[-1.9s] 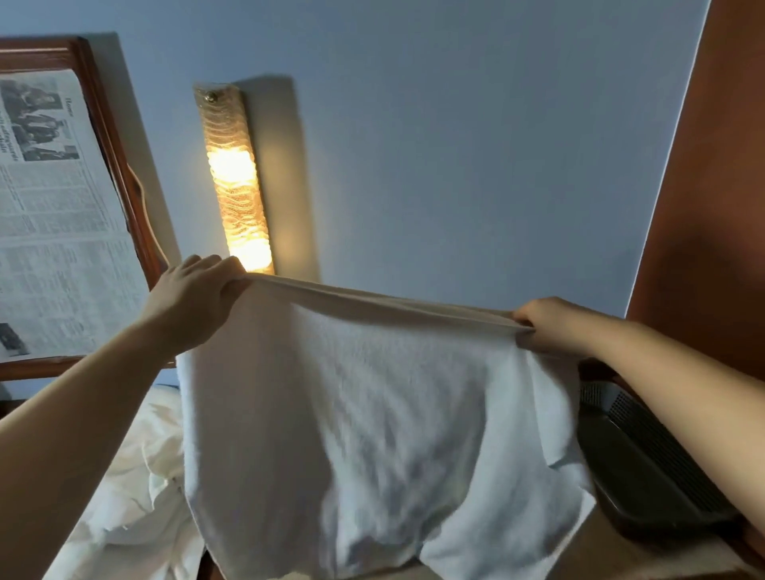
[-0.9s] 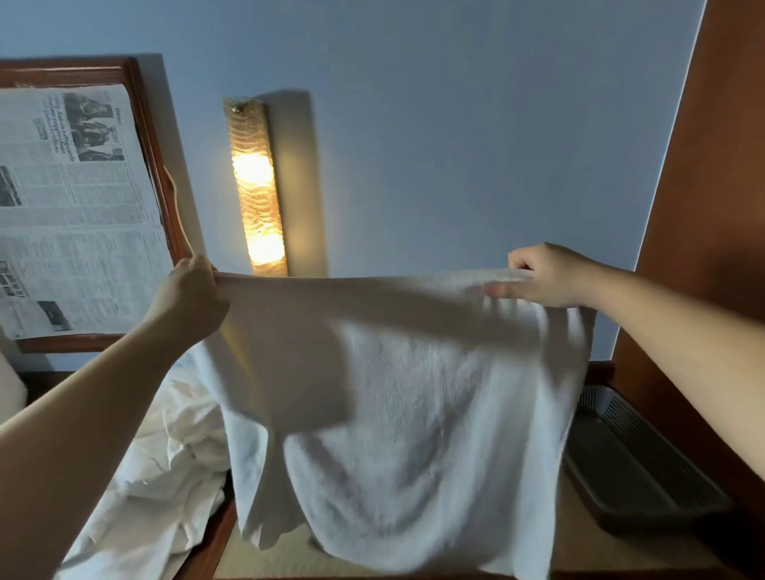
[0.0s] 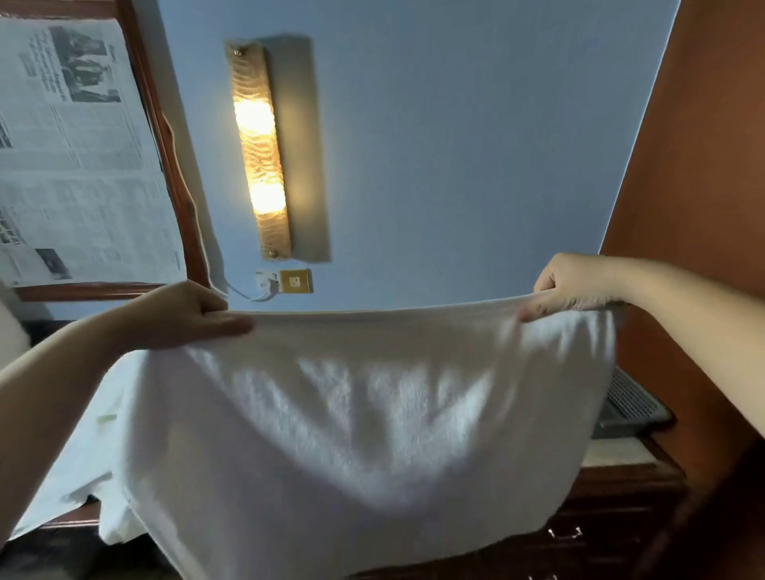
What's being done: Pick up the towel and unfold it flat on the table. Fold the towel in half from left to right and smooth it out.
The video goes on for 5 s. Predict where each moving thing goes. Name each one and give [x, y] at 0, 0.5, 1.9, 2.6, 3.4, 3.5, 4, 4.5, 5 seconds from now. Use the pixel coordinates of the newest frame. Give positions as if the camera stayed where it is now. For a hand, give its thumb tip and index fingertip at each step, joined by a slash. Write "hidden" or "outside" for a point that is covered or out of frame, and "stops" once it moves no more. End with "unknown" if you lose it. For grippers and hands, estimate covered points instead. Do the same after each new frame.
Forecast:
white hotel towel: [365, 431] [382, 481] [386, 434] [387, 439] [384, 435] [383, 436] [388, 435] [387, 428] [379, 421]
left hand: [250, 327]/[189, 327] [281, 383]/[241, 388] [312, 369]/[299, 372] [316, 366]/[303, 370] [302, 362]/[294, 365] [302, 358]/[296, 361] [302, 363]/[290, 369] [280, 390]/[274, 398] [283, 430]/[274, 443]
right hand: [514, 318]/[570, 295] [485, 369]/[534, 367] [467, 370]/[475, 372] [457, 360]/[464, 364] [463, 357]/[469, 359] [466, 357]/[472, 359] [455, 359]/[469, 355] [357, 402]/[359, 384] [356, 403]/[357, 387]

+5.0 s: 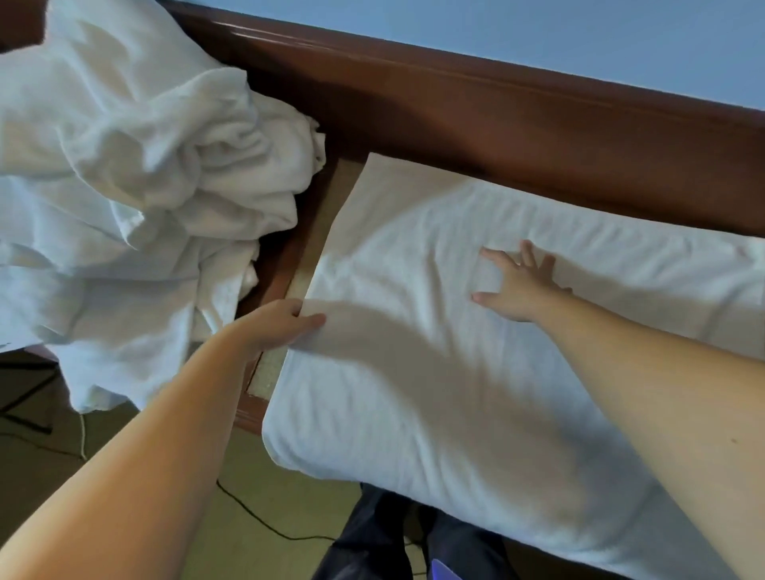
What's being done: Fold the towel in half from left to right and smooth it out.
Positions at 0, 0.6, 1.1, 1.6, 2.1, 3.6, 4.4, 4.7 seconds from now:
white hotel towel: [508, 365] [503, 365] [498, 356] [502, 355] [525, 361] [478, 367] [431, 338] [428, 337]
left hand: [327, 316]/[313, 325] [442, 358]/[407, 320] [638, 418]/[580, 327] [643, 411]/[592, 326] outside/[720, 434] [615, 373]/[618, 396] [459, 329]/[468, 346] [475, 349]/[453, 369]
right hand: [471, 293]/[483, 252] [567, 323]/[587, 301] [756, 294]/outside outside/[764, 289] [754, 307]/[748, 311] [635, 230]/[635, 232] [490, 208]/[493, 210] [496, 210]/[489, 204]

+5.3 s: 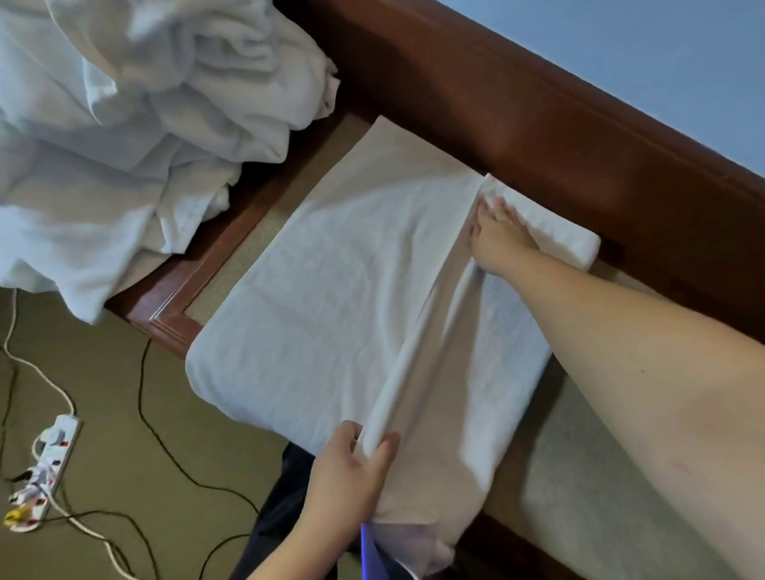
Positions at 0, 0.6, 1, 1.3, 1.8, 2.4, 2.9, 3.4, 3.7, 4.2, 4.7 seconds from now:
white hotel towel: [388, 317] [394, 333] [399, 335] [398, 332] [398, 332] [398, 332] [385, 340] [396, 351] [394, 341] stops
left hand: [393, 435]/[375, 449] [283, 510]/[302, 485] [309, 480]/[311, 477] [366, 453]/[341, 429] [480, 474]/[421, 372] [433, 481]/[421, 394] [433, 519]/[447, 445] [435, 522]/[446, 445] [432, 524]/[446, 447] [377, 442]/[385, 389] [279, 341]/[244, 307]
right hand: [476, 221]/[484, 199] [476, 229]/[484, 200] [494, 256]/[507, 231] [503, 275]/[516, 250] [518, 258]/[541, 227] [498, 382]/[523, 350] [421, 539]/[408, 532] outside/[394, 577] outside [450, 455]/[466, 417] [357, 295]/[316, 261]

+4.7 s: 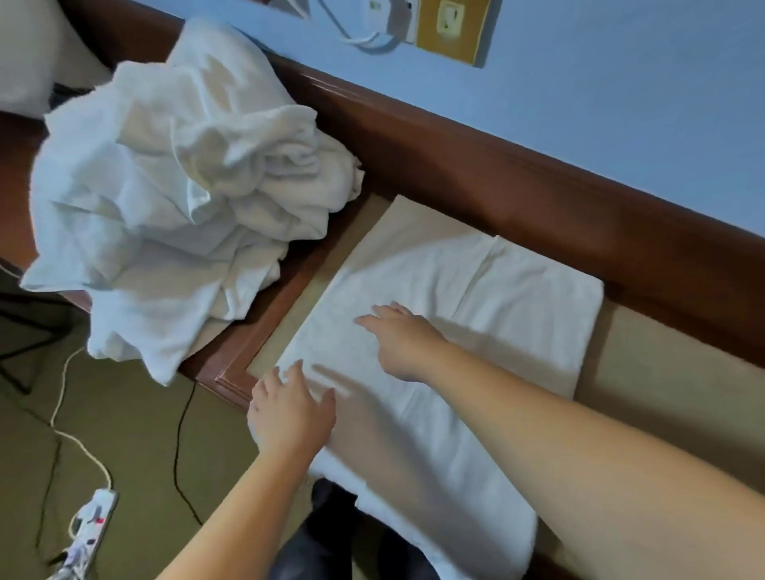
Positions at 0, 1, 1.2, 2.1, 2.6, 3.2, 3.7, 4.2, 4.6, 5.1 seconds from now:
white hotel towel: [436, 377] [429, 370] [443, 367] [473, 392] [474, 392] [479, 399] [474, 405] [476, 402] [476, 429] [478, 416]
left hand: [330, 386]/[297, 360] [308, 378]/[301, 385] [334, 381]/[331, 390] [481, 526]/[479, 502] [414, 561]/[415, 540] [512, 543]/[491, 527] [547, 378]/[587, 387] [545, 338]/[559, 338] [565, 316]/[566, 316] [594, 319]/[615, 309]
right hand: [395, 340]/[357, 315] [394, 246]/[391, 253] [436, 233]/[432, 238] [579, 315]/[561, 305] [568, 295]/[569, 284] [550, 322]/[555, 320] [517, 413]/[517, 416] [477, 544]/[475, 557] outside outside

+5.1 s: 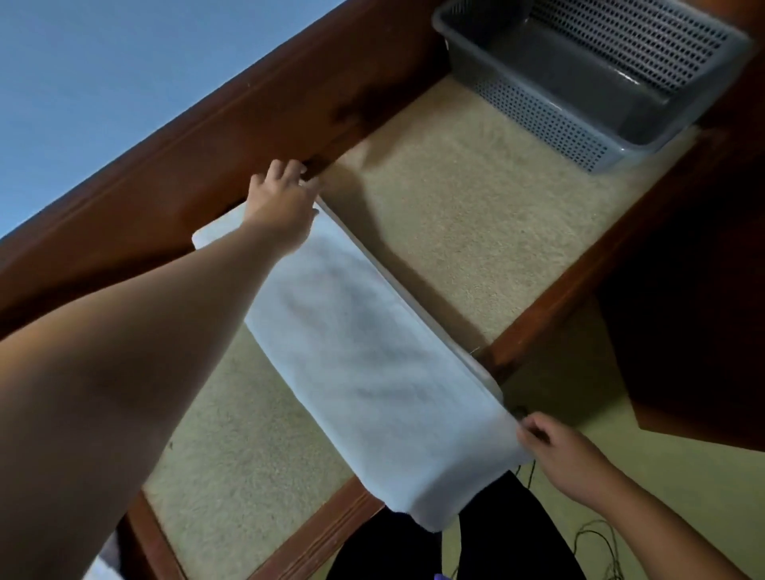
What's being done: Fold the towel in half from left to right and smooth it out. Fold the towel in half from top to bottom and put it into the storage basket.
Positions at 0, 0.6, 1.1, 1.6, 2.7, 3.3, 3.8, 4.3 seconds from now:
white hotel towel: [365, 353] [352, 335] [352, 335] [352, 335] [358, 346] [382, 385] [389, 400] [363, 383]
left hand: [314, 209]/[314, 186] [315, 351]/[274, 336] [339, 323]/[264, 321] [343, 336]/[282, 334] [396, 491]/[387, 512] [400, 513]/[421, 514] [411, 562]/[391, 527] [367, 534]/[360, 499]
right hand: [515, 430]/[514, 433] [357, 323]/[325, 299] [250, 300]/[223, 282] [256, 296]/[246, 262] [475, 406]/[499, 384] [483, 410]/[485, 413] [520, 431]/[495, 413] [503, 402]/[463, 376]

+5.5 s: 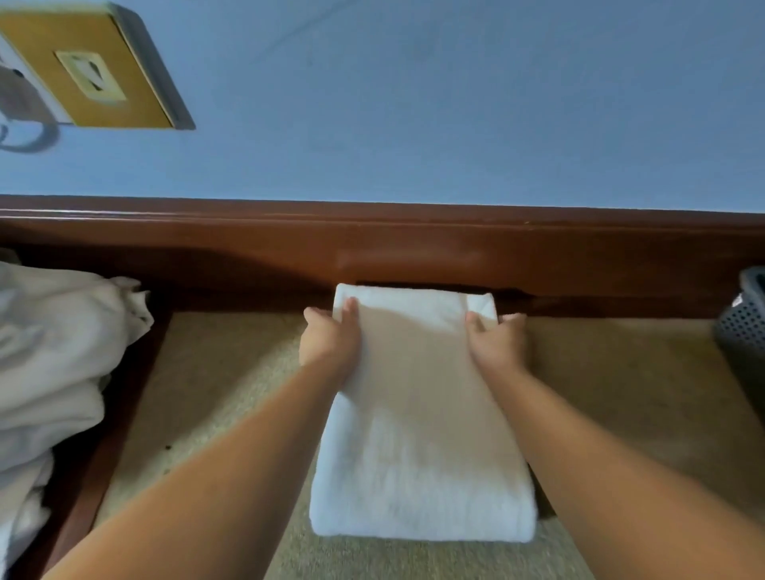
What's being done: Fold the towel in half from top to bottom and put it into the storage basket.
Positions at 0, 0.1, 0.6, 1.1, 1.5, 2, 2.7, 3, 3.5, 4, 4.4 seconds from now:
white hotel towel: [418, 413] [419, 412] [418, 403] [418, 403] [418, 403] [418, 403] [466, 522] [427, 474] [427, 472] [563, 482] outside
left hand: [349, 298]/[332, 320] [360, 304]/[328, 302] [401, 343]/[391, 305] [410, 437]/[392, 389] [424, 468]/[396, 397] [325, 522]/[339, 470] [333, 355]/[317, 348] [339, 334]/[334, 347] [384, 481]/[351, 474] [502, 442]/[493, 435] outside
right hand: [472, 312]/[497, 322] [470, 323]/[507, 307] [421, 341]/[432, 303] [427, 425]/[433, 376] [430, 453]/[437, 396] [511, 546]/[484, 482] [594, 341]/[593, 322] [500, 332]/[504, 342] [488, 464]/[488, 485] [661, 427]/[670, 458] outside

